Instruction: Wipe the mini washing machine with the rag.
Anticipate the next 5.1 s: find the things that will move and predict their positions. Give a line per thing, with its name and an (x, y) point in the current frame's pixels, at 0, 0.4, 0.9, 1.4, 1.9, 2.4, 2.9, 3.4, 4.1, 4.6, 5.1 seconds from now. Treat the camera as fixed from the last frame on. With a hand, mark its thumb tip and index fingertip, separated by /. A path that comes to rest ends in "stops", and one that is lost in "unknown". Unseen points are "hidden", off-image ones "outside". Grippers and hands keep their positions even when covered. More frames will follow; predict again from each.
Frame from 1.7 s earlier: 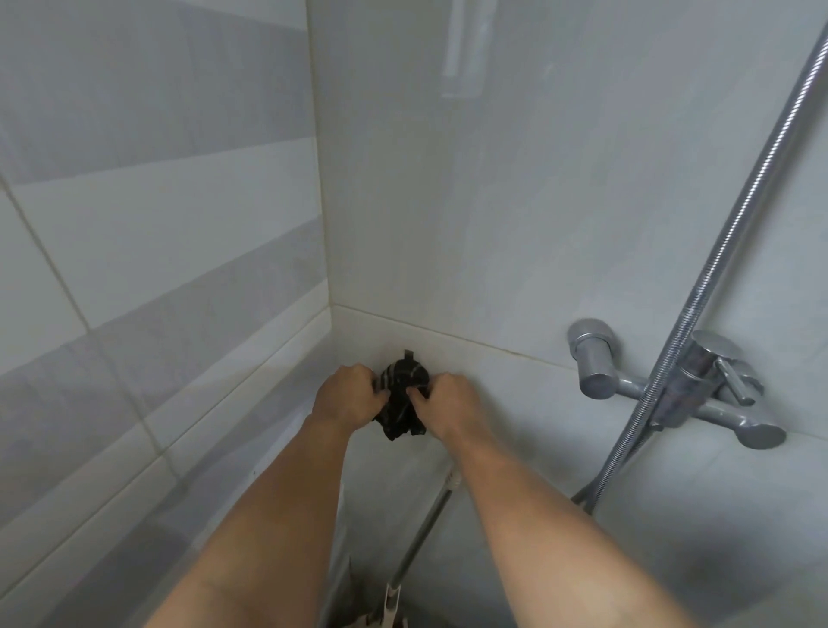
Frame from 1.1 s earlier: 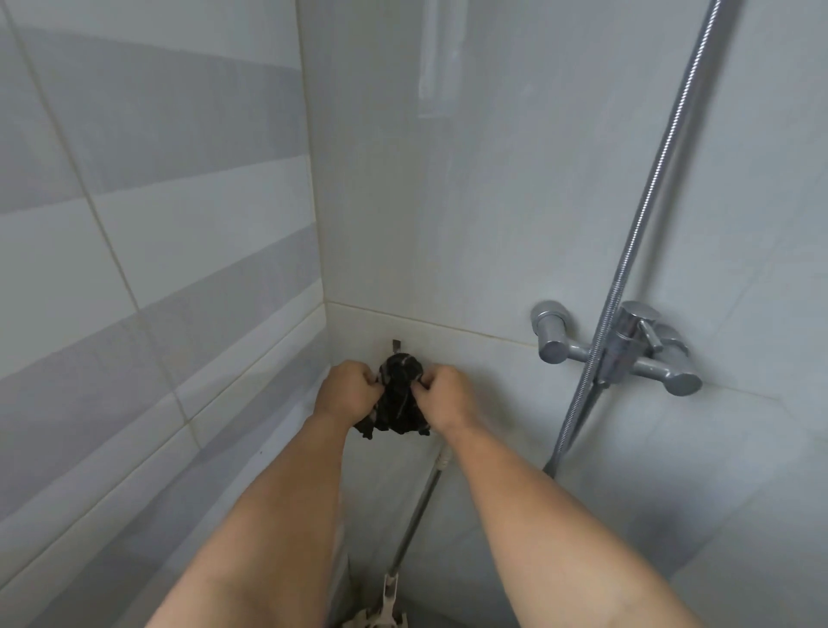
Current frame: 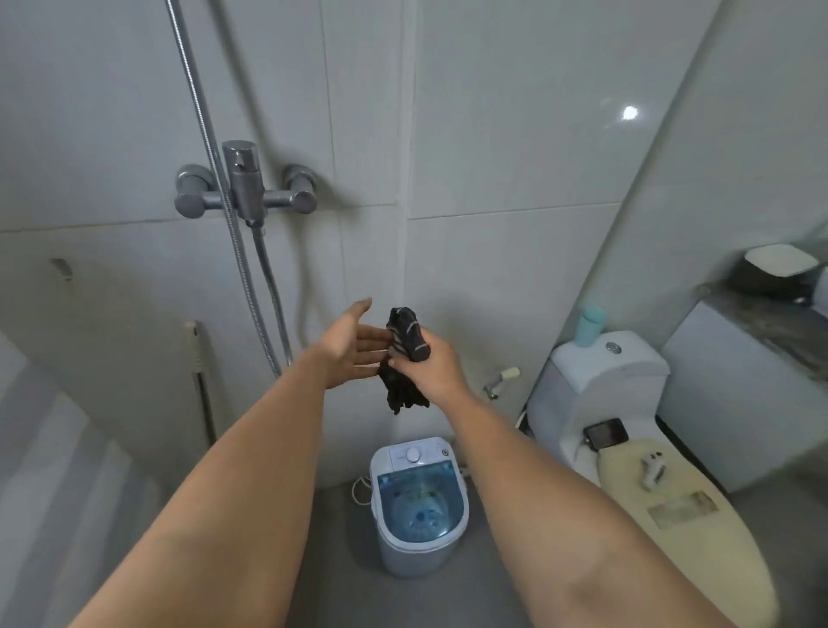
dark plaid rag: (405, 357) (405, 410) (387, 453) (389, 456) (389, 455) (390, 458) (388, 455) (391, 448) (389, 455) (384, 460) (416, 444)
left hand: (375, 304)/(395, 341) (375, 408)/(378, 433) (380, 502)/(376, 485) (381, 509)/(376, 485) (399, 541)/(373, 486) (398, 545)/(376, 487) (399, 545)/(377, 486) (399, 545)/(377, 486) (397, 544)/(375, 486) (399, 544)/(377, 485) (399, 546)/(381, 489)
right hand: (390, 365)/(394, 341) (409, 410)/(402, 392) (378, 466)/(379, 446) (378, 466)/(379, 451) (378, 465)/(379, 450) (380, 468)/(379, 456) (378, 465)/(377, 449) (383, 456)/(384, 445) (380, 462)/(382, 444) (381, 469)/(378, 456) (421, 444)/(419, 441)

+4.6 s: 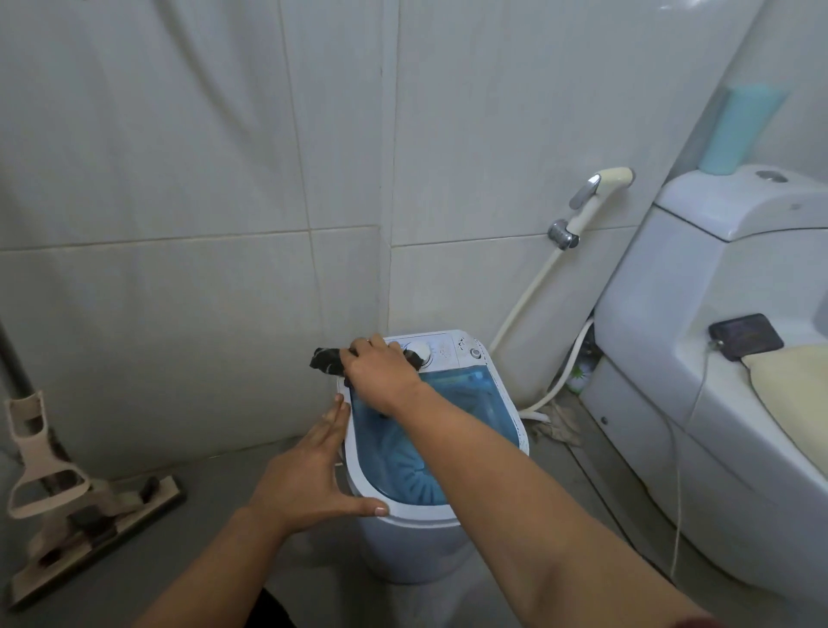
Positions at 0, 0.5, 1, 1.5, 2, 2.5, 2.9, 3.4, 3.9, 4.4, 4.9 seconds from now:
dark plaid rag: (362, 359) (422, 336) (450, 343) (452, 329) (467, 336) (451, 346) (473, 336) (504, 385) (520, 432) (497, 482) (436, 513)
left hand: (388, 503)/(345, 388) (387, 508)/(350, 390) (390, 510)/(349, 389) (387, 508)/(350, 388) (388, 510)/(350, 389) (387, 507)/(348, 388) (387, 508)/(347, 389) (389, 501)/(347, 389) (388, 512)/(354, 396) (385, 514)/(354, 397) (378, 519)/(352, 400)
right hand: (357, 374)/(352, 351) (431, 333)/(428, 333) (435, 358)/(445, 329) (453, 336)/(454, 316) (470, 338)/(468, 340) (452, 353)/(451, 337) (483, 344)/(469, 334) (512, 384)/(502, 394) (526, 447)/(529, 429) (497, 507)/(503, 469) (427, 538)/(424, 493)

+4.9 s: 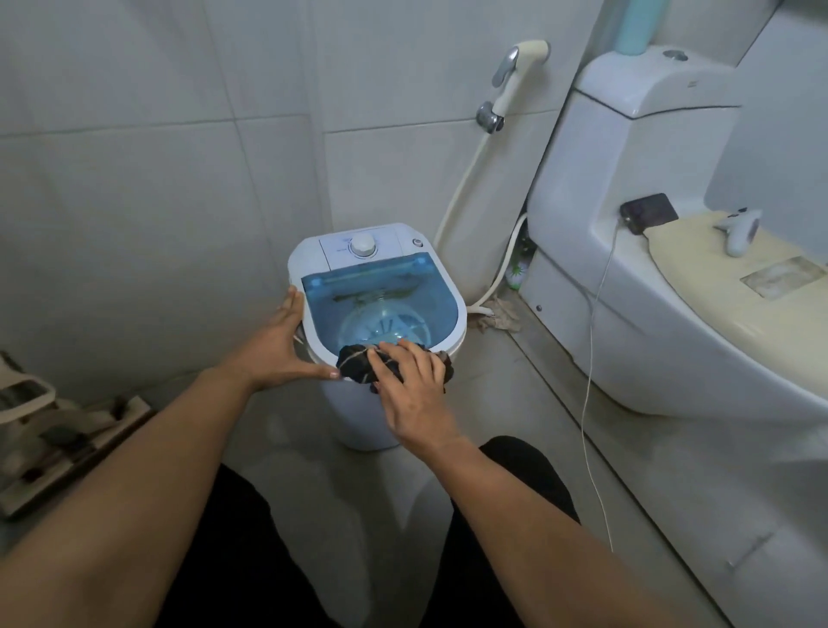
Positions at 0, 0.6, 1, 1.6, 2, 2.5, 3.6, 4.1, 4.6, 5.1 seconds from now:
dark plaid rag: (388, 365) (350, 359) (333, 338) (309, 296) (306, 261) (341, 233) (336, 235) (387, 234) (409, 239) (442, 276)
left hand: (338, 377)/(304, 287) (335, 376)/(297, 299) (322, 372)/(302, 303) (318, 366)/(309, 343) (324, 362)/(297, 300) (327, 367)/(300, 294) (328, 369)/(304, 296) (326, 369)/(303, 295) (326, 370)/(306, 299) (327, 370)/(310, 300)
right hand: (382, 385)/(377, 352) (341, 376)/(337, 348) (325, 354)/(321, 328) (290, 302)/(293, 290) (295, 268)/(291, 260) (328, 238)/(325, 231) (333, 248)/(327, 232) (396, 233)/(393, 227) (419, 236)/(408, 234) (451, 270)/(442, 269)

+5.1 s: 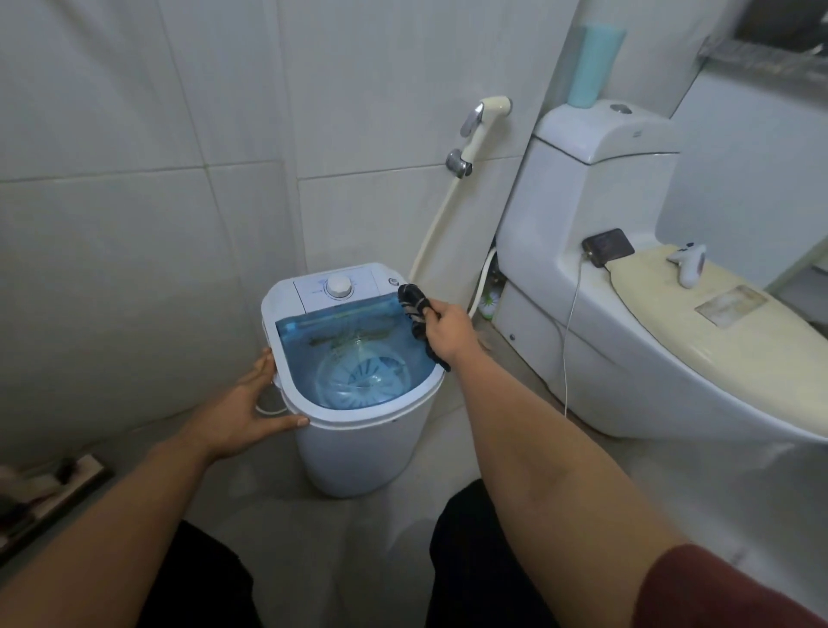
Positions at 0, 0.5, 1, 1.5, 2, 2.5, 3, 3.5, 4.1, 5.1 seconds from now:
dark plaid rag: (420, 316) (401, 369) (341, 413) (305, 382) (307, 326) (390, 302) (376, 313) (367, 316) (372, 351) (402, 363)
left hand: (306, 422)/(286, 347) (305, 424)/(285, 348) (303, 422)/(279, 347) (284, 416)/(280, 369) (301, 418)/(278, 345) stops
right hand: (430, 310)/(420, 309) (408, 385)/(410, 353) (330, 435)/(329, 393) (279, 391)/(287, 357) (292, 333)/(299, 305) (384, 305)/(392, 290) (351, 317)/(370, 294) (347, 319)/(359, 298) (348, 357)/(360, 330) (387, 371)/(399, 348)

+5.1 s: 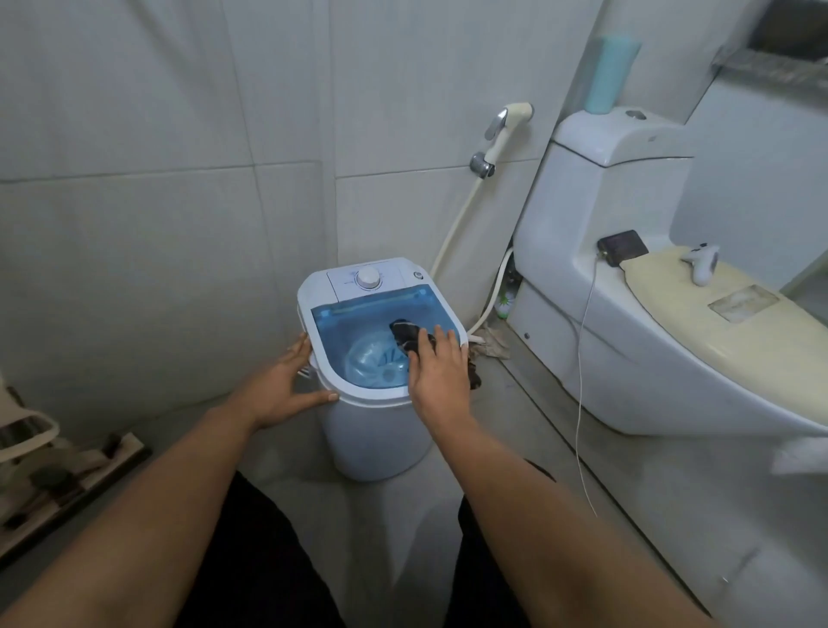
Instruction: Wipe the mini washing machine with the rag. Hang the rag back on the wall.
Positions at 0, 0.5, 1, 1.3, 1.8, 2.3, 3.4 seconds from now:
dark plaid rag: (428, 347) (355, 365) (323, 323) (316, 307) (115, 117) hidden hidden
left hand: (336, 397)/(317, 332) (332, 396)/(319, 343) (329, 403)/(317, 339) (304, 398)/(292, 331) (80, 43)/(119, 131) unknown
right hand: (415, 354)/(425, 334) (330, 372)/(340, 347) (311, 328)/(308, 299) (305, 312)/(302, 300) (80, 76)/(83, 99) unknown

